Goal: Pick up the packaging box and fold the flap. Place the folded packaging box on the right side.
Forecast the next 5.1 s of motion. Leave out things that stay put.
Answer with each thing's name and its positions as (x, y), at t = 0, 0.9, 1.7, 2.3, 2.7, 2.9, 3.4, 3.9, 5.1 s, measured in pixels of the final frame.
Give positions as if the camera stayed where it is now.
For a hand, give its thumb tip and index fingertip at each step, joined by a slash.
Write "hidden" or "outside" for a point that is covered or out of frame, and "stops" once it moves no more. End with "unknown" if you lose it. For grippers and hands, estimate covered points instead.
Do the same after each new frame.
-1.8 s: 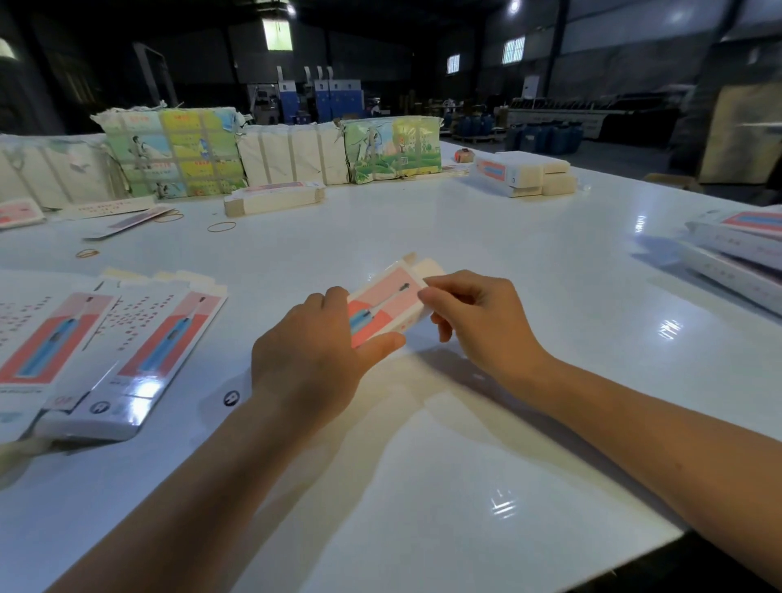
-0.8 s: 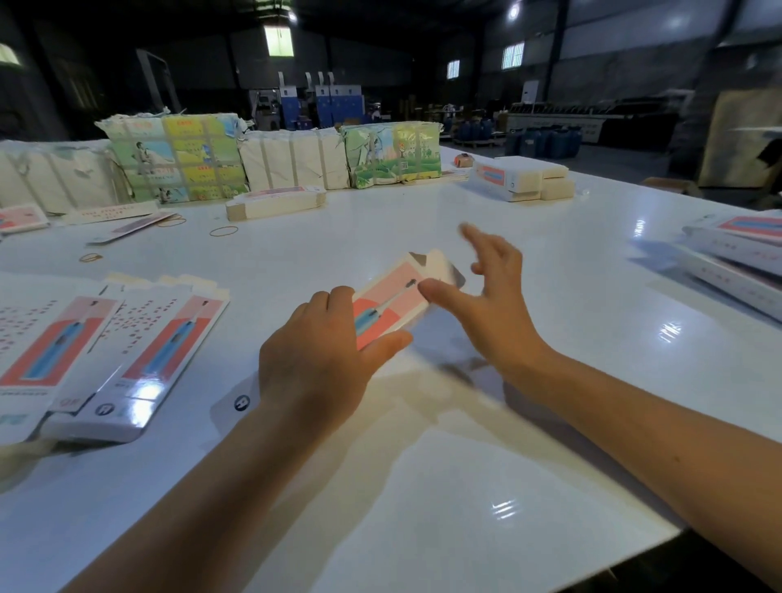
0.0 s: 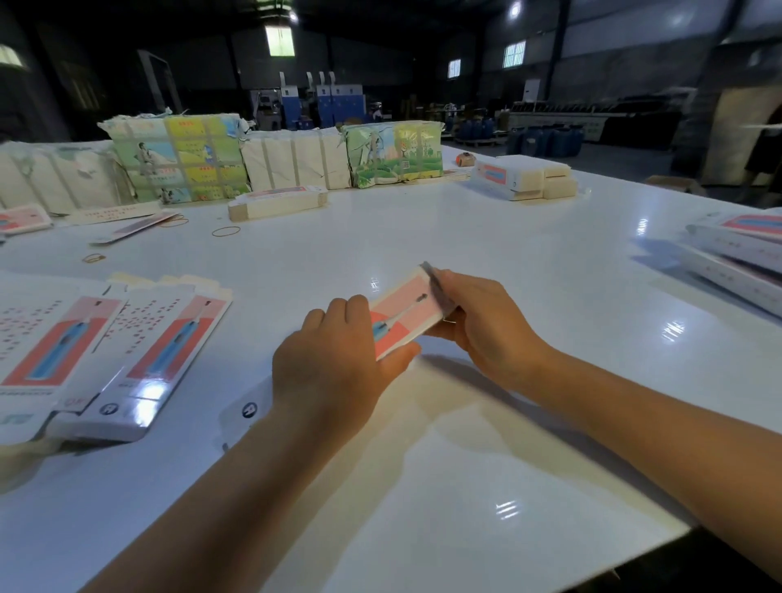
white and pink toothbrush box: (369, 337) (374, 340) (361, 337) (358, 350) (653, 132) outside (717, 222) stops
white and pink toothbrush box: (39, 347) (39, 347) (39, 347) (39, 347) (39, 347) (39, 347) (39, 347) (39, 347) (17, 352)
left hand: (424, 338)/(365, 312) (421, 347)/(362, 325) (410, 342)/(356, 296) (386, 380)/(345, 324) unknown
right hand: (432, 268)/(410, 296) (439, 281)/(413, 275) (425, 293)/(433, 301) (397, 360)/(388, 300) (670, 175)/(681, 153) outside (601, 160)/(585, 150) (427, 327)/(418, 333) (435, 327)/(426, 339)

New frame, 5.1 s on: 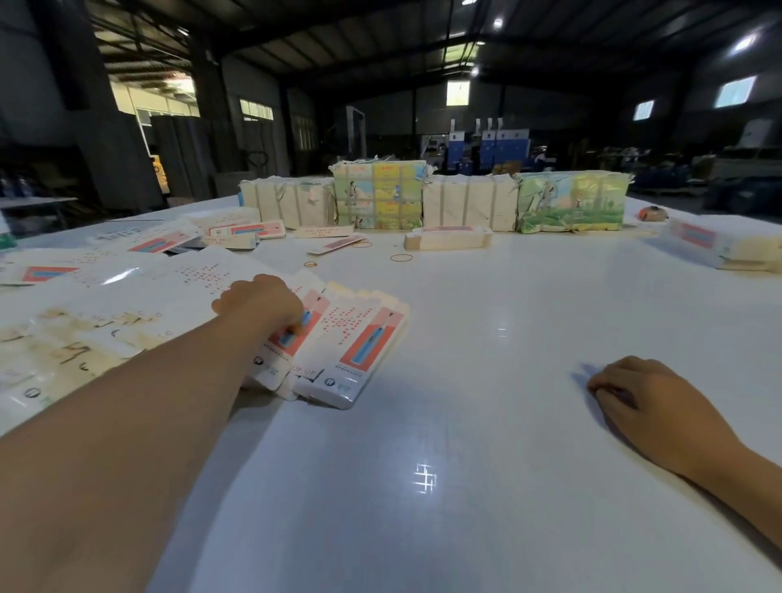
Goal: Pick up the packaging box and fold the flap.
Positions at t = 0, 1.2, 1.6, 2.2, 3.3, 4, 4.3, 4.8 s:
white and pink toothbrush box: (279, 328) (521, 385) (531, 369) (529, 373) (533, 376) (538, 378) (542, 384) (536, 392)
left hand: (296, 337)/(266, 309) (574, 431)/(525, 339) (569, 403)/(510, 323) (554, 405)/(516, 335) (566, 398)/(513, 350) (582, 402)/(522, 345) (585, 398)/(533, 348) (566, 409)/(515, 371)
right hand: (604, 396)/(590, 405) (600, 361)/(591, 368) (618, 344)/(598, 327) (585, 396)/(564, 368) (595, 359)/(615, 308) (592, 349)/(623, 317) (598, 354)/(592, 338) (589, 357)/(578, 354)

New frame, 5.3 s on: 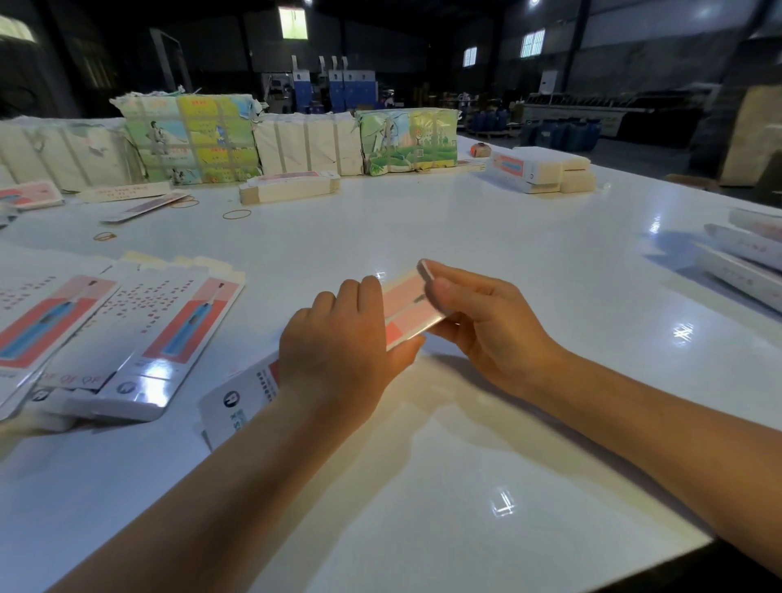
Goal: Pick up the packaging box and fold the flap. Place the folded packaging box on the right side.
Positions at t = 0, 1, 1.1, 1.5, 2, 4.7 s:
white and pink toothbrush box: (348, 345) (350, 348) (352, 352) (347, 344) (357, 352) (768, 229)
left hand: (416, 337)/(363, 305) (426, 338)/(368, 304) (423, 343)/(367, 310) (433, 329)/(369, 280) (437, 345)/(383, 328) (437, 391)/(438, 355)
right hand: (429, 284)/(409, 268) (436, 287)/(408, 261) (438, 291)/(412, 265) (429, 292)/(404, 292) (429, 288)/(419, 266) (735, 186)/(738, 157)

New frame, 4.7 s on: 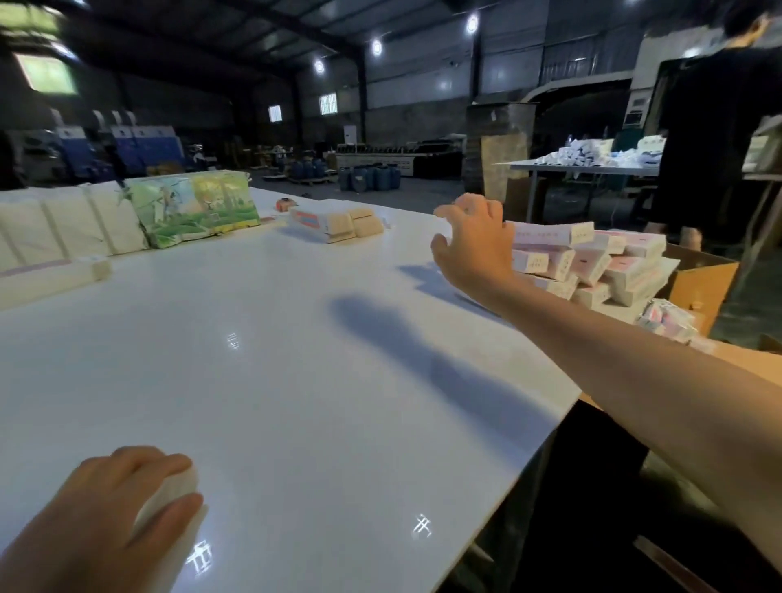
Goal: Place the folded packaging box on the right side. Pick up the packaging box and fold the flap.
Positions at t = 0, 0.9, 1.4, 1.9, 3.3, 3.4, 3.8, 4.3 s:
white and pink toothbrush box: outside outside outside outside (103, 526) (100, 518) (115, 501) (102, 491)
left hand: (204, 519)/(206, 469) (20, 435)/(12, 419) outside outside (62, 481)/(65, 509) (96, 497)/(96, 458) (175, 507)/(115, 430) (152, 488)/(74, 431)
right hand: (439, 231)/(436, 208) (209, 425)/(203, 445) (224, 429)/(217, 439) (218, 421)/(217, 437) (212, 408)/(202, 423) (214, 404)/(202, 420) (210, 403)/(194, 414) (188, 413)/(188, 402)

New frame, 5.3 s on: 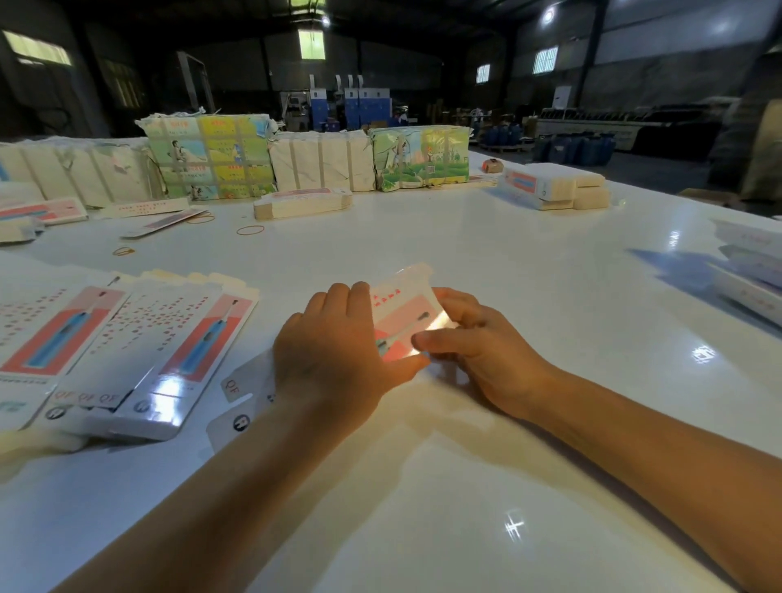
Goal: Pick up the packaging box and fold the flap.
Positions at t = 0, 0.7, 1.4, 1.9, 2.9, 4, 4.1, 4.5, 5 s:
white and pink toothbrush box: (371, 344) (356, 337) (348, 330) (364, 329) (376, 326) (384, 330) (383, 327) (382, 336) (394, 333)
left hand: (425, 348)/(359, 296) (405, 353)/(360, 330) (398, 353)/(349, 320) (412, 350)/(362, 303) (425, 346)/(370, 298) (420, 354)/(365, 330) (423, 348)/(365, 325) (412, 363)/(357, 326) (427, 353)/(365, 329)
right hand: (412, 345)/(401, 314) (419, 320)/(433, 323) (437, 307)/(459, 279) (447, 296)/(437, 308) (437, 292)/(479, 253) (456, 290)/(438, 280) (463, 284)/(443, 274) (472, 298)/(437, 284) (458, 280)/(452, 302)

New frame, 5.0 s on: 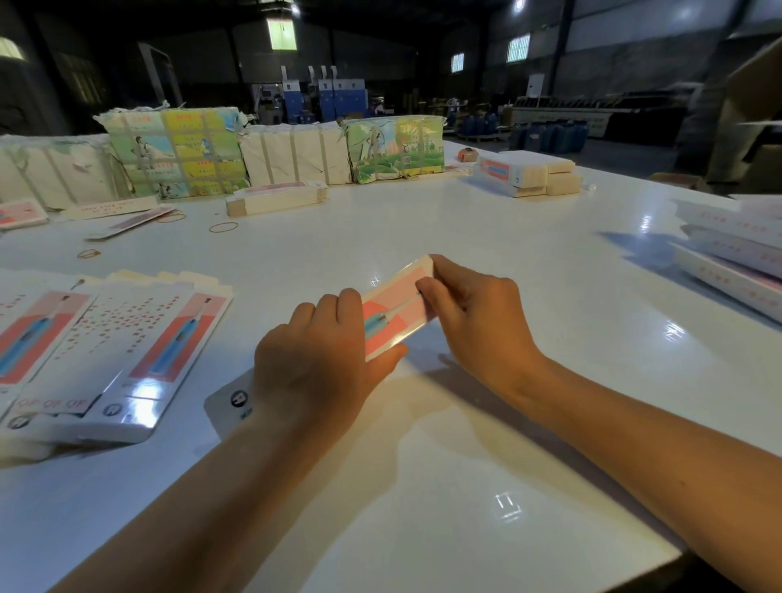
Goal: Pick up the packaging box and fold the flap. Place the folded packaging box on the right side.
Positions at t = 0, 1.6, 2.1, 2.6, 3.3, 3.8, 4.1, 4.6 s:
white and pink toothbrush box: (367, 330) (338, 342) (736, 143) outside hidden hidden hidden hidden
white and pink toothbrush box: (18, 340) (18, 340) (18, 340) (18, 340) (18, 340) outside outside (170, 294)
left hand: (400, 348)/(340, 327) (402, 374)/(336, 325) unknown
right hand: (428, 275)/(423, 297) (401, 353)/(382, 290) (769, 165)/(775, 155) (745, 158)/(748, 135) (390, 331)/(384, 336) (405, 345)/(397, 348) (406, 350)/(396, 354) (397, 332)/(391, 339)

